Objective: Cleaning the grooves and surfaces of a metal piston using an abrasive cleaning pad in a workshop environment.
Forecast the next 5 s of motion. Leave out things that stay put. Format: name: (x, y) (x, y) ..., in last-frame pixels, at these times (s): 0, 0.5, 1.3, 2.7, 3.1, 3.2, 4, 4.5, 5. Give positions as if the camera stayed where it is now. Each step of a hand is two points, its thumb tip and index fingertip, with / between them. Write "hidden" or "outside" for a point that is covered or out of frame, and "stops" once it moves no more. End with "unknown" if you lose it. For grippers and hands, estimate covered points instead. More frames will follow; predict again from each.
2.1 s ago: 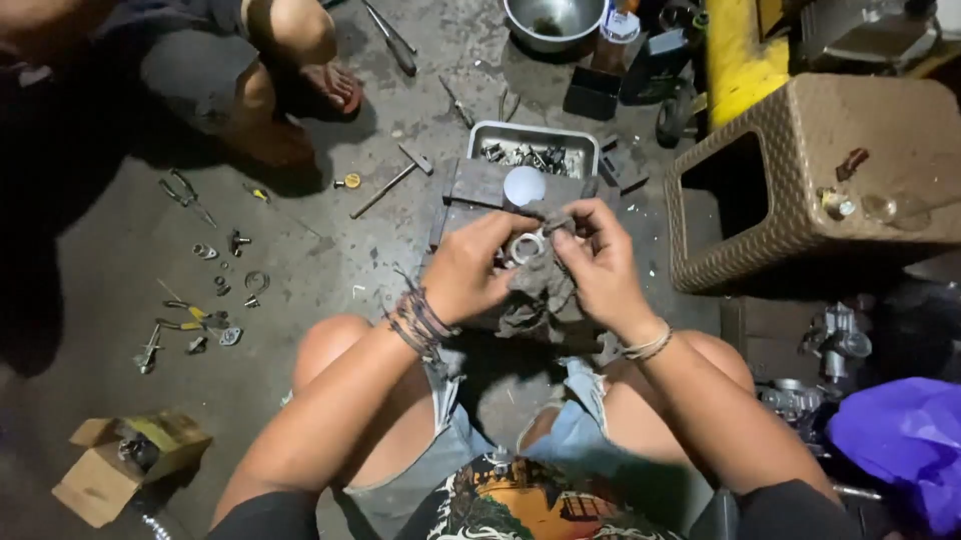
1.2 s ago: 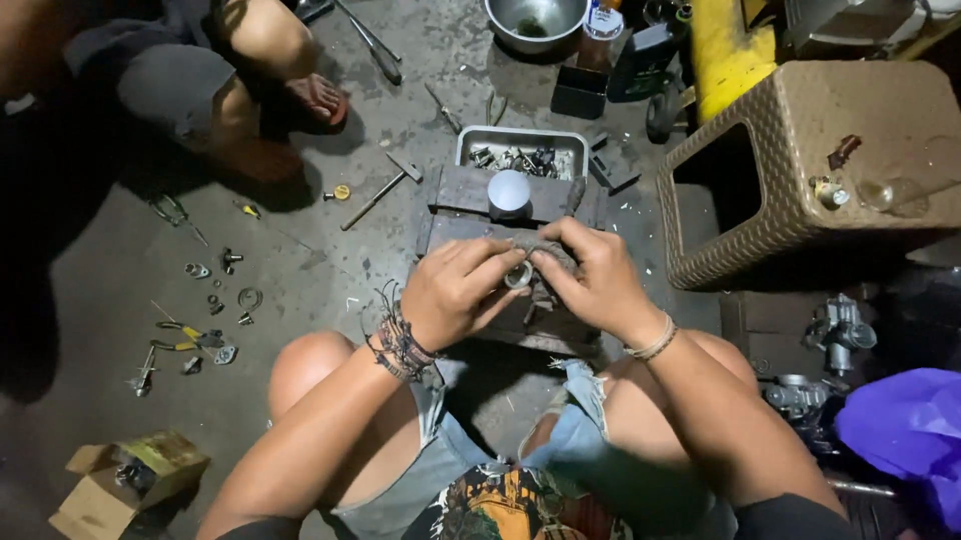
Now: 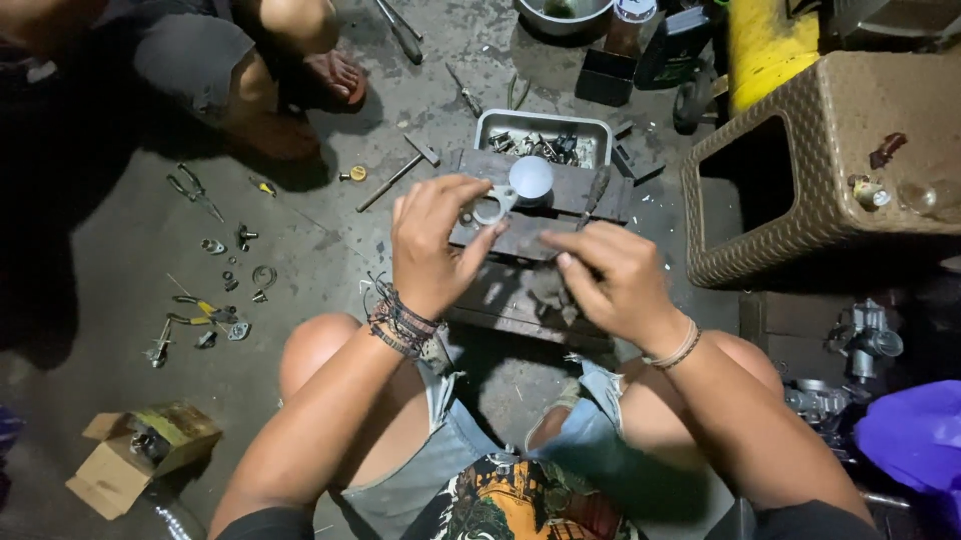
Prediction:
silver metal intake flange: (490, 207) (501, 219) (517, 251) hidden hidden (520, 201) (541, 205) (525, 193) (535, 194)
gray abrasive cleaning pad: (553, 285) (510, 281) (535, 250) (540, 210) (544, 214) (557, 251) (573, 205) (540, 226) (557, 212)
left hand: (503, 220)/(491, 184) (482, 218)/(490, 195) (490, 231)/(511, 218) (501, 181)/(560, 187) (500, 177)/(563, 173) (461, 167)/(539, 158) (509, 178)/(555, 158) (489, 177)/(514, 148) (505, 191)/(527, 163)
right hand: (567, 252)/(547, 239) (521, 278)/(508, 231) (540, 256)/(525, 222) (534, 235)/(529, 215) (538, 243)/(526, 222) (571, 238)/(558, 226) (567, 217)/(560, 185) (526, 244)/(520, 221) (553, 221)/(546, 200)

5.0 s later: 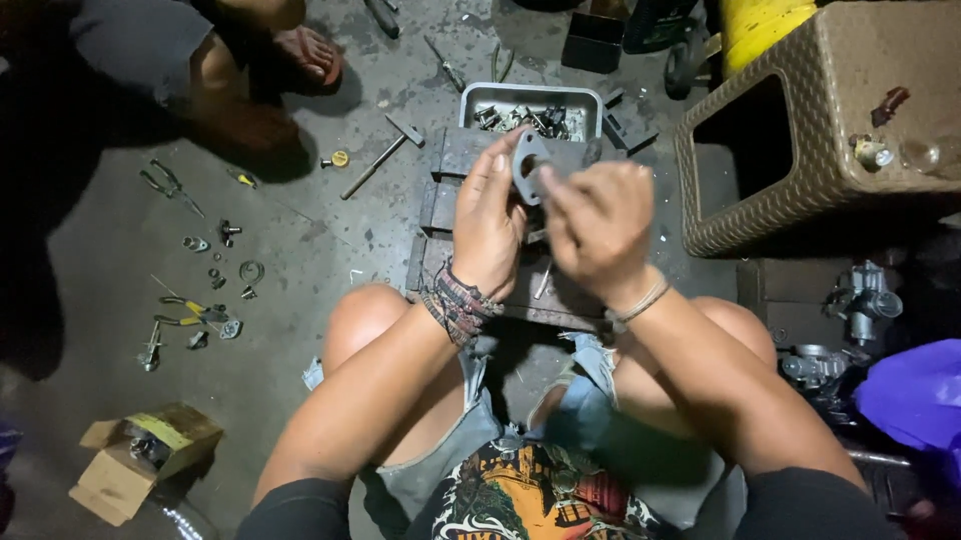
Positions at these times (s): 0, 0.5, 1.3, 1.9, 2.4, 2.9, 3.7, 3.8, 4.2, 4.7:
silver metal intake flange: (529, 166) (533, 190) (514, 187) (523, 190) (532, 192) (520, 192) (511, 185) (520, 193) (500, 189) (458, 203)
gray abrasive cleaning pad: (553, 183) (573, 187) (533, 186) (532, 186) (583, 183) (541, 179) (592, 152) (543, 174) (525, 167) (495, 213)
left hand: (498, 165)/(519, 136) (502, 164)/(533, 152) (479, 154)/(527, 172) (496, 164)/(533, 185) (492, 165)/(537, 177) (472, 156)/(512, 148) (456, 154)/(518, 181) (484, 150)/(537, 166) (454, 158)/(499, 174) (407, 170)/(464, 192)
right hand: (549, 192)/(541, 171) (589, 190)/(575, 160) (523, 207)/(511, 188) (523, 203)/(517, 188) (605, 130)/(603, 121) (542, 170)/(535, 159) (613, 148)/(603, 136) (550, 178)/(542, 176) (539, 184)/(524, 167) (508, 228)/(492, 211)

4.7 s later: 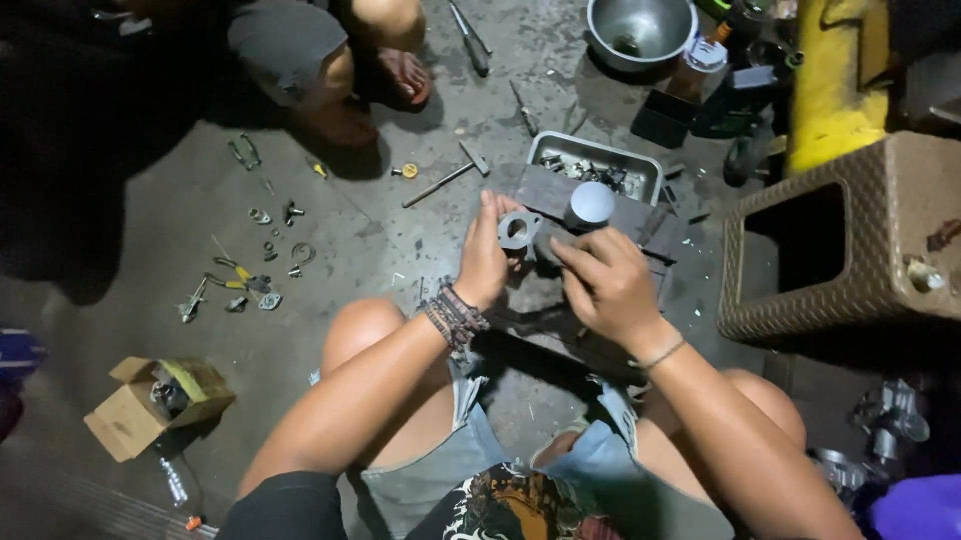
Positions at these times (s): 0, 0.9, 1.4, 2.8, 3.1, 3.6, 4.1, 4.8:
silver metal intake flange: (518, 229) (573, 236) (551, 253) (537, 236) (544, 245) (534, 230) stops
gray abrasive cleaning pad: (553, 247) (577, 288) (569, 281) (555, 278) (568, 284) (566, 300) (555, 318) (569, 300)
left hand: (480, 190)/(526, 222) (567, 247)/(564, 224) (550, 260)/(554, 228) (545, 247)/(540, 214) (549, 256)/(544, 221) (533, 237)/(526, 208) (529, 235)/(520, 207) (536, 237)/(530, 207)
right hand: (562, 264)/(550, 245) (614, 269)/(606, 251) (582, 282)/(575, 270) (576, 271)/(569, 250) (598, 260)/(580, 235) (589, 270)/(578, 254) (565, 286)/(558, 272) (582, 284)/(575, 263)

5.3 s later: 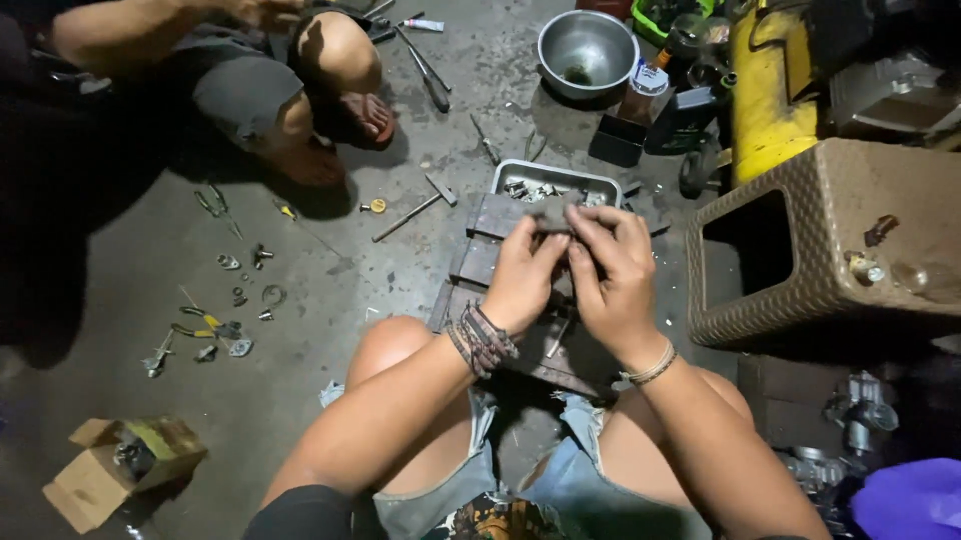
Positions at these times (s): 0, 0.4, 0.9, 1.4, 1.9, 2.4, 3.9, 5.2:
silver metal intake flange: (500, 211) (500, 177) (532, 209) (564, 242) (512, 203) hidden (522, 221) (513, 206)
gray abrasive cleaning pad: (556, 218) (577, 288) (565, 220) (602, 219) (561, 262) (535, 207) (536, 201) (521, 204)
left hand: (562, 242)/(566, 223) (478, 167)/(485, 150) (542, 209)/(544, 193) (536, 203)/(573, 210) (456, 174)/(523, 176) (504, 186)/(553, 235) (488, 189)/(517, 209) (497, 196)/(520, 203)
right hand: (574, 241)/(564, 209) (579, 265)/(567, 251) (570, 240)/(565, 213) (594, 226)/(597, 202) (594, 271)/(567, 259) (550, 255)/(523, 225) (555, 232)/(532, 213) (543, 241)/(520, 215)

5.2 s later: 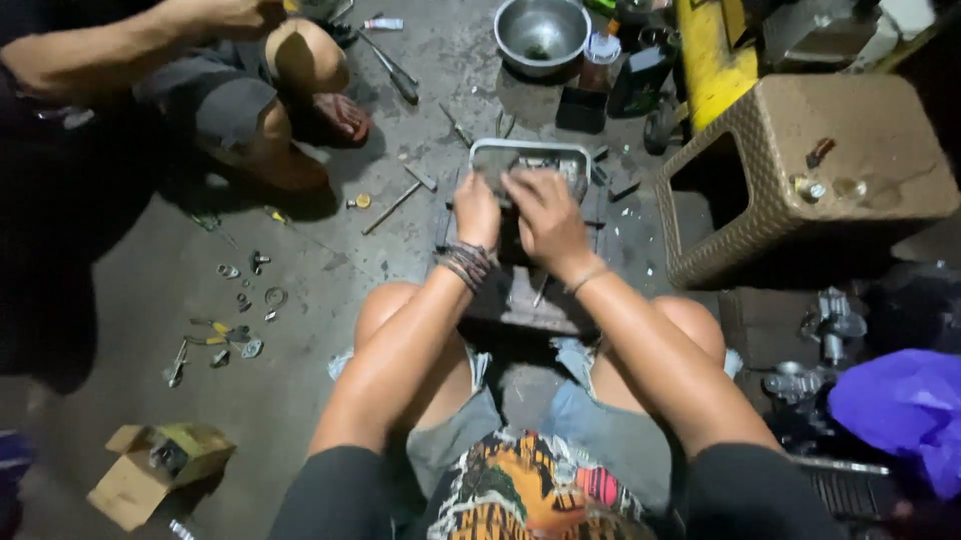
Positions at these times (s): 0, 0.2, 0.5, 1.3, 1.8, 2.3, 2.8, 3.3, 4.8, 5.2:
silver metal intake flange: (494, 176) (493, 174) hidden hidden (477, 181) (483, 195) (500, 211) (499, 211) (450, 178) (452, 178)
gray abrasive cleaning pad: (499, 166) (552, 203) (513, 168) (485, 169) (590, 169) (498, 179) (566, 193) (523, 214) (556, 214) (516, 216)
left hand: (479, 170)/(501, 175) (458, 146)/(487, 153) (476, 184)/(493, 192) (489, 185)/(506, 186) (419, 146)/(483, 160) (447, 153)/(471, 149) (424, 174)/(510, 194) (422, 176)/(497, 199) (385, 139)/(450, 161) (488, 162)/(528, 191)
right hand: (523, 198)/(499, 176) (568, 189)/(552, 185) (521, 208)/(506, 180) (518, 204)/(495, 174) (626, 184)/(608, 145) (536, 206)/(508, 191) (602, 208)/(579, 160) (538, 219)/(515, 197) (577, 215)/(546, 200) (530, 251)/(510, 192)

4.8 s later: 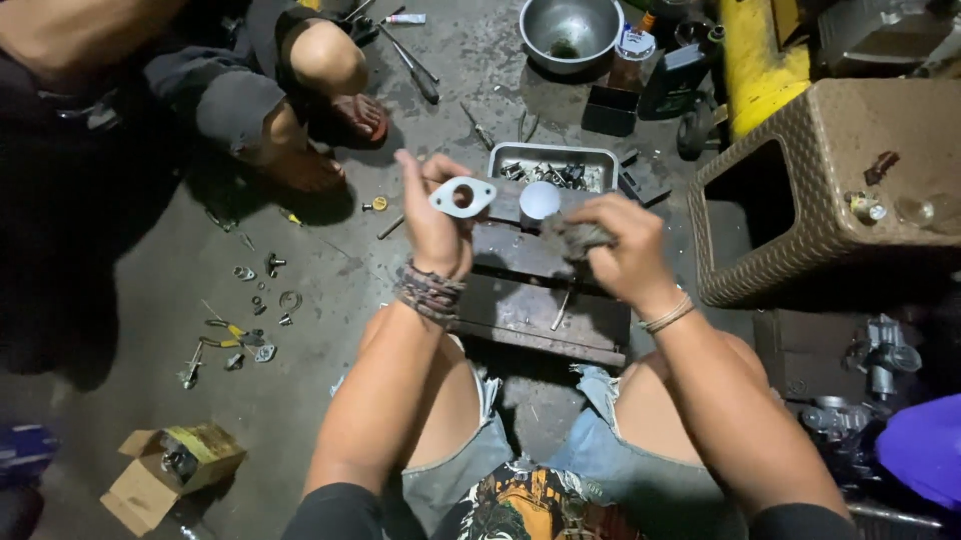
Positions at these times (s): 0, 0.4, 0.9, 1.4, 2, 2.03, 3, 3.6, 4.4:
silver metal intake flange: (463, 197) (465, 196) (469, 194) (507, 212) (515, 225) (514, 224) (575, 215) (567, 203) (577, 229)
gray abrasive cleaning pad: (578, 237) (535, 247) (627, 213) (560, 242) (544, 242) (556, 242) (607, 226) (634, 204) (642, 193)
left hand: (394, 154)/(464, 177) (505, 178)/(547, 208) (413, 148)/(470, 175) (457, 166)/(517, 198) (479, 179)/(527, 202) (466, 174)/(519, 198) (559, 212)/(554, 213) (539, 198)/(547, 194) (580, 230)/(584, 231)
right hand: (601, 239)/(567, 222) (549, 288)/(528, 217) (650, 205)/(615, 196) (571, 239)/(548, 224) (572, 299)/(533, 216) (581, 277)/(542, 218) (604, 220)/(588, 215) (638, 191)/(632, 179) (645, 173)/(642, 175)

